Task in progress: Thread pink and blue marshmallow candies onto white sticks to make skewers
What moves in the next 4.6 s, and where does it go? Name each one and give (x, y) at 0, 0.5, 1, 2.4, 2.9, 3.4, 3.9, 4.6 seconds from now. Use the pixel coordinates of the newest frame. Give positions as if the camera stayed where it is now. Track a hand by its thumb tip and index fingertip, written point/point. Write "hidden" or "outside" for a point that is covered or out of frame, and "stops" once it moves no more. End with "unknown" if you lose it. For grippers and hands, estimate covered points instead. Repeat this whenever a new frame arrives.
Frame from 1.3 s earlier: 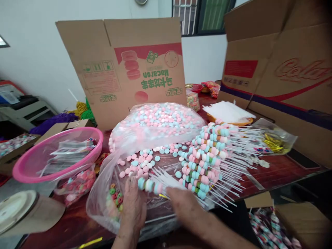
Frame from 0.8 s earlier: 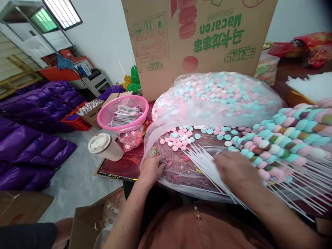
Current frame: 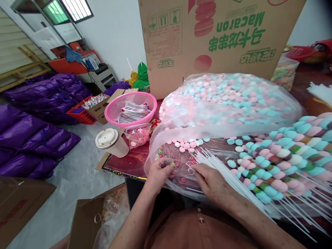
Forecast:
white skewer stick: (193, 169) (209, 161) (207, 177) (201, 174) (206, 173) (197, 179) (195, 176) (200, 175)
pink marshmallow: hidden hidden (185, 158) (187, 163) (200, 168) (192, 176) (189, 173) (195, 171)
left hand: (174, 163)/(173, 162) (184, 151)/(186, 151) (187, 154)/(184, 152) (188, 167)/(190, 161) (171, 165)/(173, 163) (170, 168)/(173, 165) (177, 169)/(177, 166) (176, 161)/(176, 159)
right hand: (196, 171)/(190, 172) (211, 162)/(205, 161) (188, 154)/(190, 161) (212, 178)/(205, 177) (206, 175)/(203, 178) (202, 181)/(198, 185) (202, 181)/(196, 181) (203, 177)/(198, 181)

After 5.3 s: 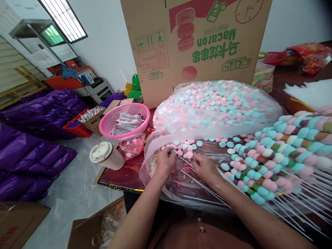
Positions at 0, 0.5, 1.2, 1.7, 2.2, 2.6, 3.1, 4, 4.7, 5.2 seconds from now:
white skewer stick: (200, 183) (199, 183) (199, 175) (196, 180) (191, 178) (191, 177) (191, 181) (198, 185) (200, 188) (195, 196)
pink marshmallow: (189, 156) (182, 153) (183, 161) (191, 176) (186, 174) (186, 173) (186, 177) (193, 181) (195, 184) (190, 193)
pink marshmallow: hidden hidden (181, 169) (177, 167) (180, 169) (179, 172) (179, 171) (184, 176) (185, 178) (179, 187)
left hand: (176, 155)/(178, 152) (174, 156)/(175, 156) (186, 174)/(183, 166) (180, 169)/(177, 164) (180, 175)/(182, 167) (184, 174)/(184, 170) (179, 162)/(182, 166) (162, 191)/(165, 191) (176, 196)/(182, 194) (170, 182)/(169, 176)
right hand: (192, 160)/(189, 162) (186, 157)/(184, 159) (182, 167)/(182, 169) (199, 182)/(196, 185) (196, 182)/(189, 180) (198, 183)/(193, 184) (192, 185)/(189, 191) (198, 186)/(200, 194) (200, 188)/(203, 199) (197, 197)/(199, 209)

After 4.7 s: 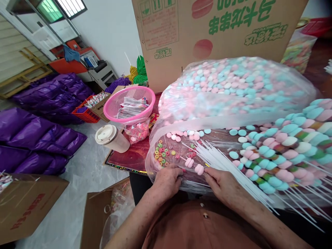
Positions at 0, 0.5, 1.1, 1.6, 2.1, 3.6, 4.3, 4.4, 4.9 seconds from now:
white skewer stick: (204, 173) (199, 180) (212, 172) (201, 175) (200, 178) (198, 175) (215, 161) (208, 157) (210, 158)
pink marshmallow: (199, 169) (193, 177) (207, 166) (196, 172) (195, 175) (192, 171) (210, 154) (203, 149) (207, 150)
pink marshmallow: (189, 163) (182, 171) (197, 158) (186, 166) (186, 169) (186, 165) (205, 144) (199, 139) (203, 140)
pale pink marshmallow: hidden hidden hidden hidden hidden hidden (186, 148) (194, 157) (198, 160)
left hand: (179, 179)/(185, 177) (174, 166)/(173, 160) (178, 159)/(180, 159) (180, 157)/(176, 156) (177, 167)/(181, 163) (184, 156)/(187, 159) (191, 151)/(190, 149) (198, 160)/(196, 155) (201, 159)/(199, 154)
right hand: (204, 173)/(207, 184) (201, 182)/(202, 192) (211, 171)/(215, 183) (202, 176)/(202, 185) (202, 181)/(198, 184) (195, 175)/(192, 180) (206, 160)/(207, 168) (200, 159)/(200, 161) (204, 158)/(204, 164)

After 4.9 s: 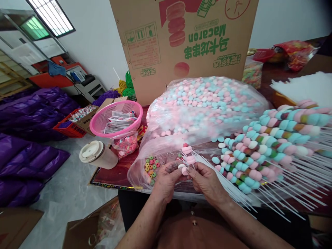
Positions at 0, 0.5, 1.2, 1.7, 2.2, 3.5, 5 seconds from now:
white skewer stick: (194, 167) (197, 168) (201, 184) (200, 186) (195, 185) (182, 183) hidden
pink marshmallow: (190, 159) (192, 162) (196, 180) (195, 182) (190, 182) (178, 180) hidden
pink marshmallow: (187, 150) (185, 153) (185, 173) (185, 176) (181, 175) (171, 174) hidden
pale pink marshmallow: (184, 169) (181, 169) (173, 166) (171, 167) (173, 168) (166, 169) hidden
left hand: (186, 168)/(185, 164) (188, 170)/(184, 164) (178, 167)/(173, 162) (176, 169)/(172, 164) (175, 173)/(175, 165) (167, 162)/(169, 166) (154, 155)/(156, 155)
right hand: (188, 167)/(190, 173) (190, 169)/(189, 173) (202, 185)/(201, 194) (203, 187)/(203, 195) (200, 190)/(196, 194) (182, 183)/(180, 188) (233, 181)/(234, 184)

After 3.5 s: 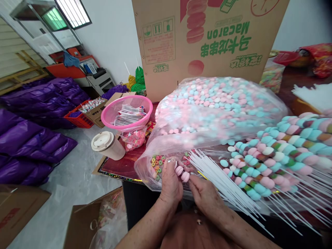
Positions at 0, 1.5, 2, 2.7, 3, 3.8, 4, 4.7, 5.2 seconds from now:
white skewer stick: hidden hidden hidden hidden (206, 167) (205, 179) (204, 178) (194, 169) (194, 169)
left hand: (176, 158)/(178, 162) (162, 150)/(163, 151) (164, 154)/(165, 147) (187, 145)/(190, 141) (185, 146)/(186, 143) (186, 159)/(189, 155) (191, 166)/(192, 158) (185, 164)/(183, 159) (184, 161)/(178, 156)
right hand: (189, 180)/(186, 186) (243, 184)/(243, 188) (216, 184)/(213, 187) (210, 157)/(208, 160) (190, 145)/(191, 144) (184, 159)/(186, 158) (182, 157)/(186, 159) (202, 176)/(196, 173) (199, 173)/(197, 179)

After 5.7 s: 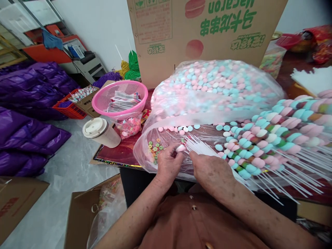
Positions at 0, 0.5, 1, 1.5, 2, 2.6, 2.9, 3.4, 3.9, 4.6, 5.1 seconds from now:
white skewer stick: (189, 154) (192, 158) (196, 161) (192, 165) (193, 162) (190, 160) (187, 159) (192, 159) (187, 162) (186, 162) (182, 162)
pale pink marshmallow: (181, 148) (183, 152) (191, 157) (188, 161) (188, 159) (186, 157) (183, 155) (188, 155) (183, 159) (182, 159) (178, 159)
left hand: (182, 153)/(182, 145) (183, 157)/(186, 148) (165, 151)/(168, 150) (166, 152)/(168, 151) (164, 143)/(167, 142) (168, 147)/(170, 146) (172, 150)/(173, 147) (164, 149)/(168, 145) (167, 151)/(168, 147) (172, 156)/(177, 147) (170, 156)/(174, 151)
right hand: (199, 161)/(194, 161) (203, 167)/(198, 167) (197, 163)/(196, 167) (193, 165)/(193, 169) (194, 163)/(194, 167) (191, 161)/(190, 166) (189, 162)/(188, 164) (193, 161)/(190, 163) (189, 164)/(188, 169) (188, 164)/(187, 167) (182, 165)/(181, 165)

